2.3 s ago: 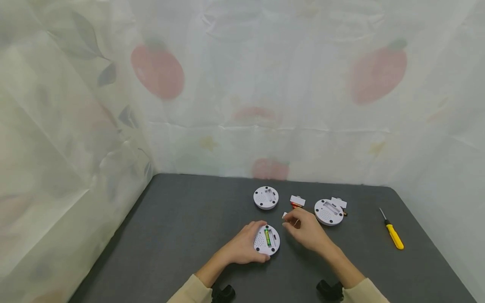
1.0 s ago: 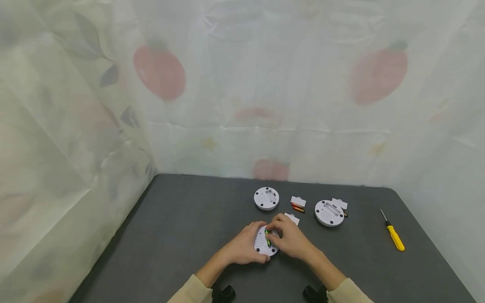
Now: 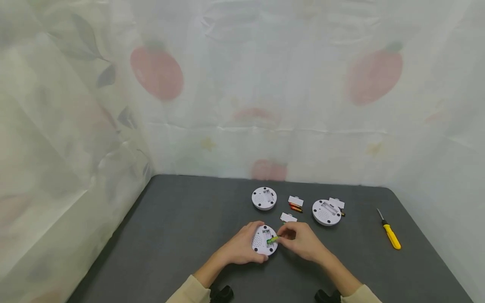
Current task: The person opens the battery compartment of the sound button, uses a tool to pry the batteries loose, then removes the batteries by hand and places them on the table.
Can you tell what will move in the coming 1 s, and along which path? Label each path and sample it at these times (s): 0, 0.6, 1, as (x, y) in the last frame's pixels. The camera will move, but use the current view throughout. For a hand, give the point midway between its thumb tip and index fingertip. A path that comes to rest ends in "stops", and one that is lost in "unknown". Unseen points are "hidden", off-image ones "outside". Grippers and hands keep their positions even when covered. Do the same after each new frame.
green battery: (273, 240) (287, 231) (292, 231)
right hand: (273, 240) (288, 234) (293, 234)

